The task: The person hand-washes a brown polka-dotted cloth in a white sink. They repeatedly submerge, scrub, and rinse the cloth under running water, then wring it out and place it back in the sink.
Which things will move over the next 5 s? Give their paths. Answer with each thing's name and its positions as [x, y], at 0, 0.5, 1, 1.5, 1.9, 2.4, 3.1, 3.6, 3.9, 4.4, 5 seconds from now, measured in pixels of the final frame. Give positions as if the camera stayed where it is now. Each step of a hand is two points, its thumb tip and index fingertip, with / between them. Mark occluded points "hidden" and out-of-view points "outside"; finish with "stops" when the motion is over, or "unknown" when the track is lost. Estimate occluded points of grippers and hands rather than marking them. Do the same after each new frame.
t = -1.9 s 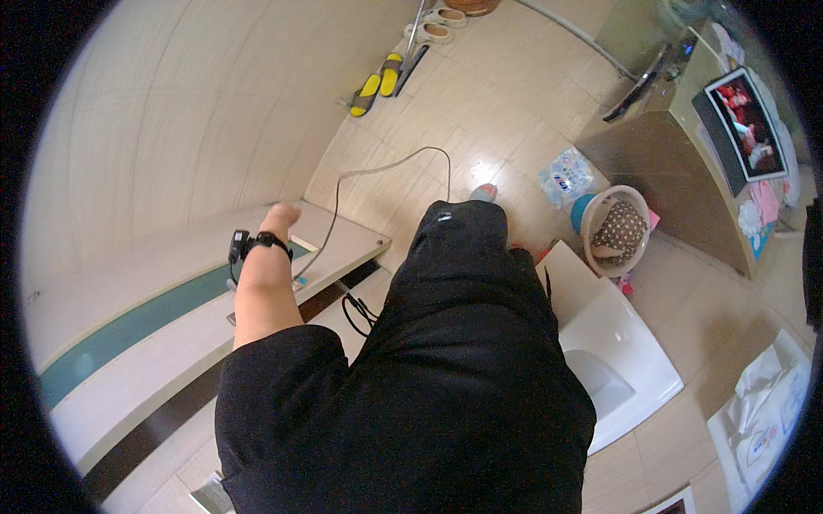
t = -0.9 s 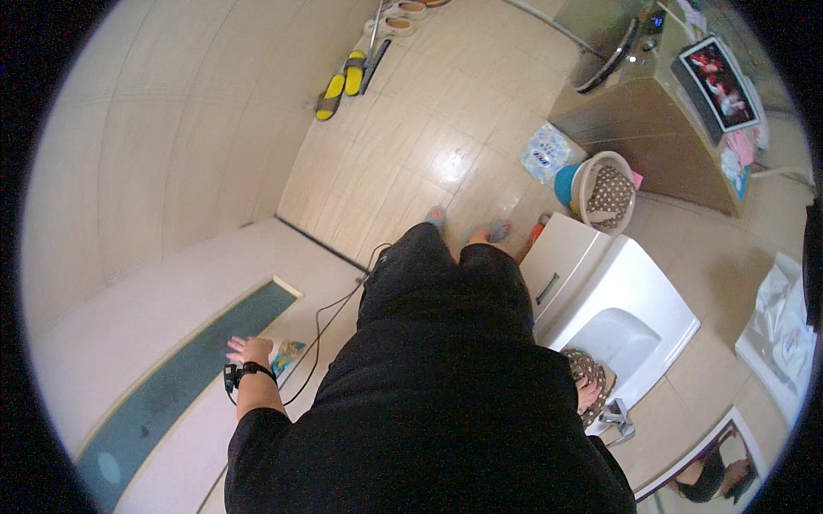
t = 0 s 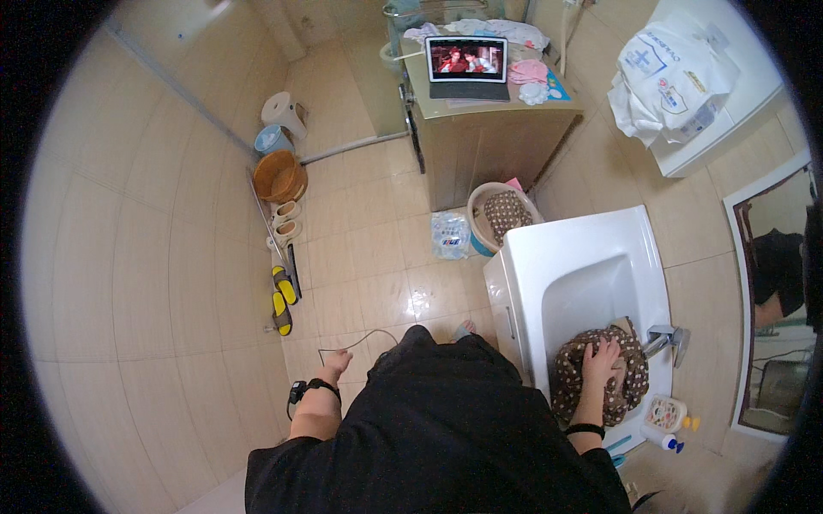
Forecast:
left hand: [352, 354]/[346, 351] [368, 297]/[363, 295] [360, 273]/[359, 271] [349, 305]/[348, 304] [363, 288]/[360, 285] stops

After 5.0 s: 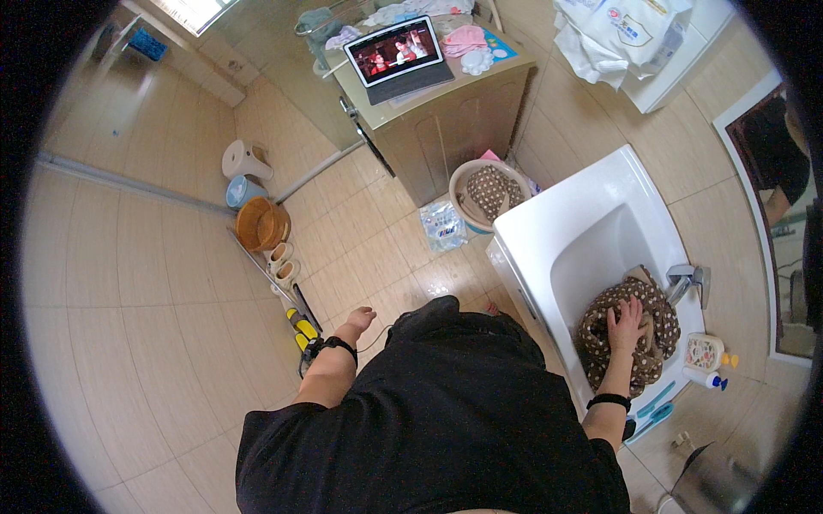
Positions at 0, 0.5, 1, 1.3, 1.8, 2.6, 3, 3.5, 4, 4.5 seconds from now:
right hand: [612, 312]/[623, 303] [612, 313]/[623, 302] [612, 311]/[622, 302] [612, 311]/[623, 301] [612, 311]/[622, 300] [612, 309]/[623, 299] [612, 310]/[622, 299] [613, 311]/[624, 304] [626, 353]/[637, 344] [629, 360]/[651, 346]

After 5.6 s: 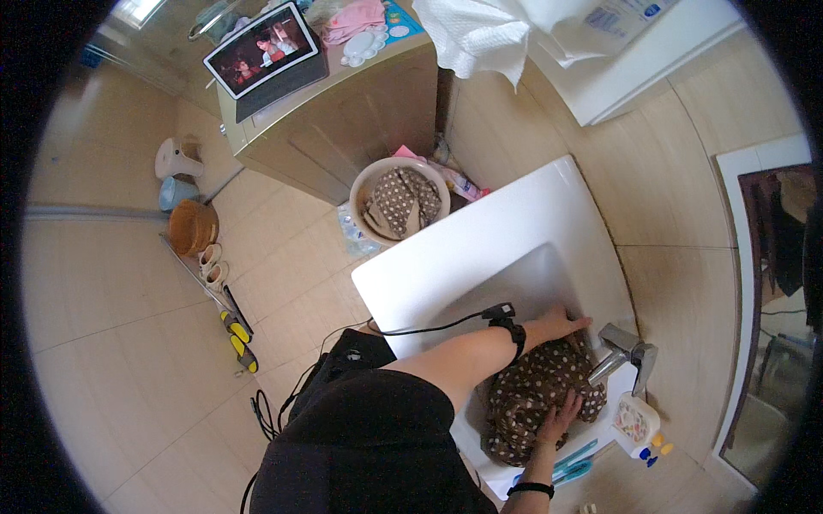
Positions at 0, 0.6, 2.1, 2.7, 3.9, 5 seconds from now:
left hand: [585, 324]/[567, 310] [577, 404]/[580, 365] [525, 358]/[513, 343] [532, 342]/[522, 340] [549, 337]/[544, 326] [551, 324]/[542, 315]
right hand: [557, 403]/[573, 390] [543, 421]/[561, 413] [550, 404]/[564, 392] stops

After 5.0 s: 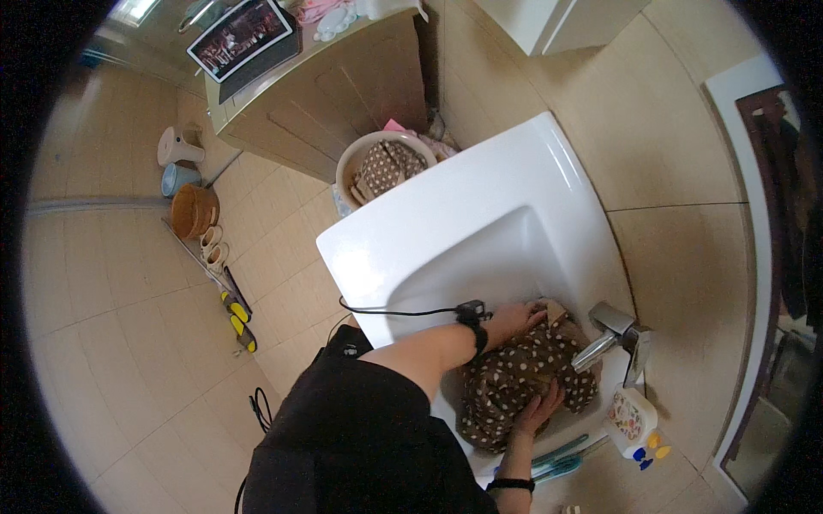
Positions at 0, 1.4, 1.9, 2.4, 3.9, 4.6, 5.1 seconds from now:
brown polka-dotted cloth: [525, 375] [478, 355] [471, 341] [468, 333] [472, 330] stops
left hand: [541, 310]/[533, 301] [512, 304]/[539, 313] [434, 289]/[450, 281] [373, 231]/[414, 194] [517, 330]/[513, 311] [514, 334]/[512, 315] [512, 335]/[512, 315]
right hand: [538, 396]/[552, 383] [518, 322]/[514, 309] [528, 364]/[532, 365] [497, 383]/[514, 378] [528, 342]/[523, 331] [506, 306]/[503, 306] [506, 311]/[502, 311]

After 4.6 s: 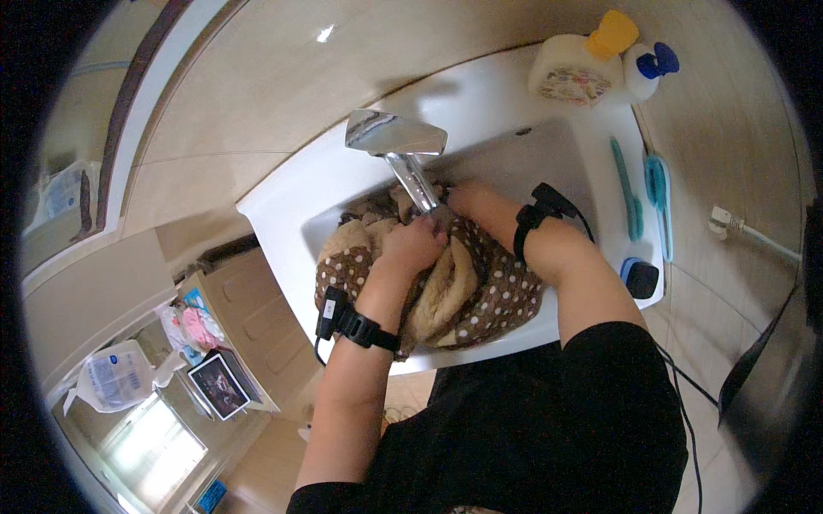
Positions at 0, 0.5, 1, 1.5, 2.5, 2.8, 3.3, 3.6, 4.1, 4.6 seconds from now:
left hand: [442, 234]/[430, 226] [443, 235]/[431, 225] [448, 220]/[446, 202] [436, 225]/[413, 219] [441, 221]/[419, 214] [442, 219]/[421, 207] [440, 214]/[434, 205] [439, 212]/[434, 208] [432, 233]/[441, 208] [461, 216]/[437, 198]
right hand: [456, 202]/[460, 202] [456, 207]/[461, 207] [450, 199]/[444, 195] [458, 224]/[442, 209] [453, 201]/[454, 198] [446, 224]/[449, 213] [449, 219]/[452, 215] [457, 235]/[463, 215] [457, 221]/[463, 221] [462, 215]/[468, 203]

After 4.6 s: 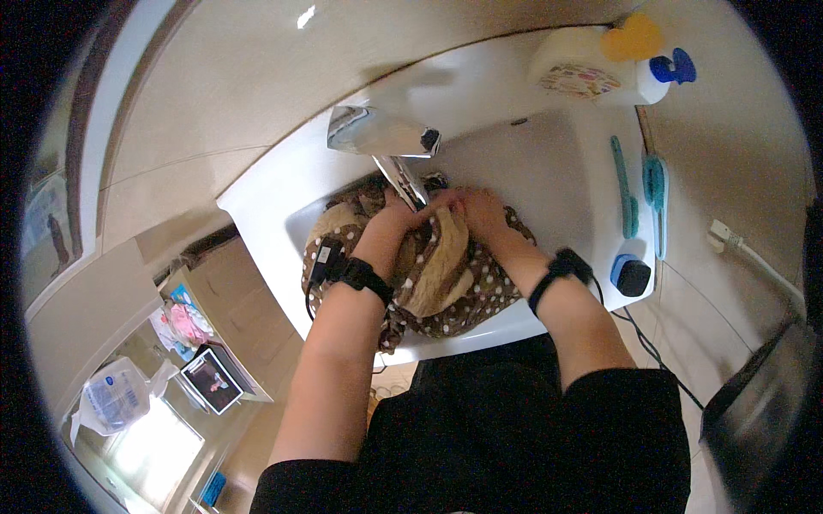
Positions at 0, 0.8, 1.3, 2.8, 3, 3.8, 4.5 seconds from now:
brown polka-dotted cloth: [419, 263] [419, 266] [419, 263] [400, 274] stops
left hand: [449, 204]/[424, 183] [447, 230]/[428, 195] [418, 195]/[404, 172] [245, 356]/[261, 319] [351, 325]/[342, 308] [470, 414]/[471, 413] [422, 418]/[424, 412]
right hand: [451, 203]/[456, 189] [479, 217]/[482, 211] [428, 217]/[436, 195] [535, 209]/[502, 184] [519, 240]/[521, 224] [495, 289]/[495, 269] [492, 319]/[484, 304]

